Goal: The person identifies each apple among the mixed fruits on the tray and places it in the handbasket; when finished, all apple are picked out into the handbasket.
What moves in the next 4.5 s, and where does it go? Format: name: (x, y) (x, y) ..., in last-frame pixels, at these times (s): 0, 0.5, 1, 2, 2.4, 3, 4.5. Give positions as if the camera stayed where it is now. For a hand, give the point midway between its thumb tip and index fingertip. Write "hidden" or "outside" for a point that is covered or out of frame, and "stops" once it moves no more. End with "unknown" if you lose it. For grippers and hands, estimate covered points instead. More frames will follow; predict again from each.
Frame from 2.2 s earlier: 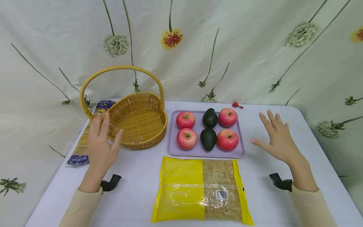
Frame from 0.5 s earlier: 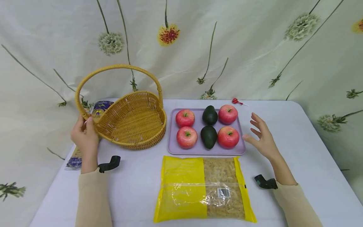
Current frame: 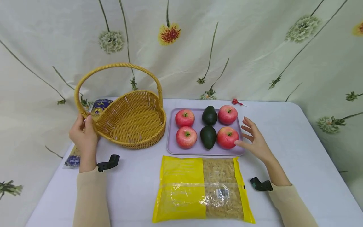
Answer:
red apple: (227, 137) (227, 137) (227, 137) (228, 138) (229, 138) (227, 132) (141, 108)
right hand: (231, 129) (226, 133) (223, 136) (222, 136) (223, 136) (221, 131) (136, 107)

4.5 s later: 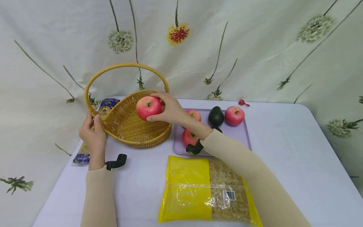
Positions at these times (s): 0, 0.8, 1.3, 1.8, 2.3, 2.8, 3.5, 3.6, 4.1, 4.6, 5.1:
red apple: (149, 108) (134, 112) (134, 114) stops
right hand: (143, 106) (128, 110) (128, 112) (129, 115) (131, 115) (131, 116) (149, 115) (156, 116) (195, 119) (226, 113) (239, 106)

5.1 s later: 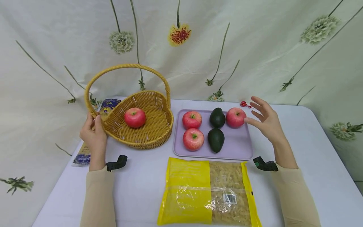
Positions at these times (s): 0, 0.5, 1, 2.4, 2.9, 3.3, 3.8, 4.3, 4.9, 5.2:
red apple: (235, 117) (235, 117) (235, 117) (236, 118) (237, 118) (241, 117) (239, 111) (212, 111) (171, 115) (157, 119)
right hand: (240, 108) (240, 107) (238, 110) (232, 116) (233, 116) (236, 114) (235, 109) (209, 109) (167, 113) (151, 115)

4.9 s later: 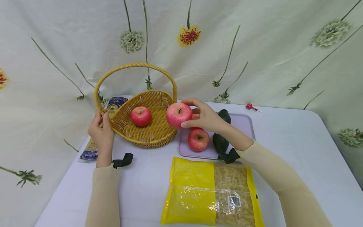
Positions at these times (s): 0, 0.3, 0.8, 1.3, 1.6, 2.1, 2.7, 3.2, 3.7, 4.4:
red apple: (179, 115) (164, 118) (150, 125) (146, 127) (144, 128) (143, 130) stops
right hand: (174, 113) (158, 114) (143, 123) (139, 125) (137, 126) (137, 127) (136, 127) (136, 122) (168, 119) (197, 124)

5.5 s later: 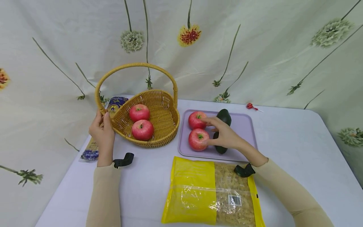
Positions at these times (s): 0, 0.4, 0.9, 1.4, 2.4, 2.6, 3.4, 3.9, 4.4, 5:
red apple: (199, 140) (199, 140) (199, 140) (198, 139) (198, 140) (197, 140) (194, 127) (169, 108) (154, 101) (154, 105)
right hand: (195, 131) (192, 133) (191, 137) (191, 139) (190, 139) (189, 139) (189, 126) (164, 106) (147, 98) (148, 103)

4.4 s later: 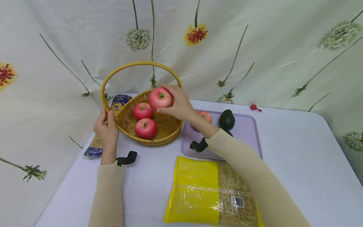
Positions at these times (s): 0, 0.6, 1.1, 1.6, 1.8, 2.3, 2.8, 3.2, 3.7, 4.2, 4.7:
right hand: (152, 97) (152, 101) (151, 102) (152, 103) (152, 103) (151, 103) (149, 104) (171, 109) (196, 105) (196, 108) (194, 112)

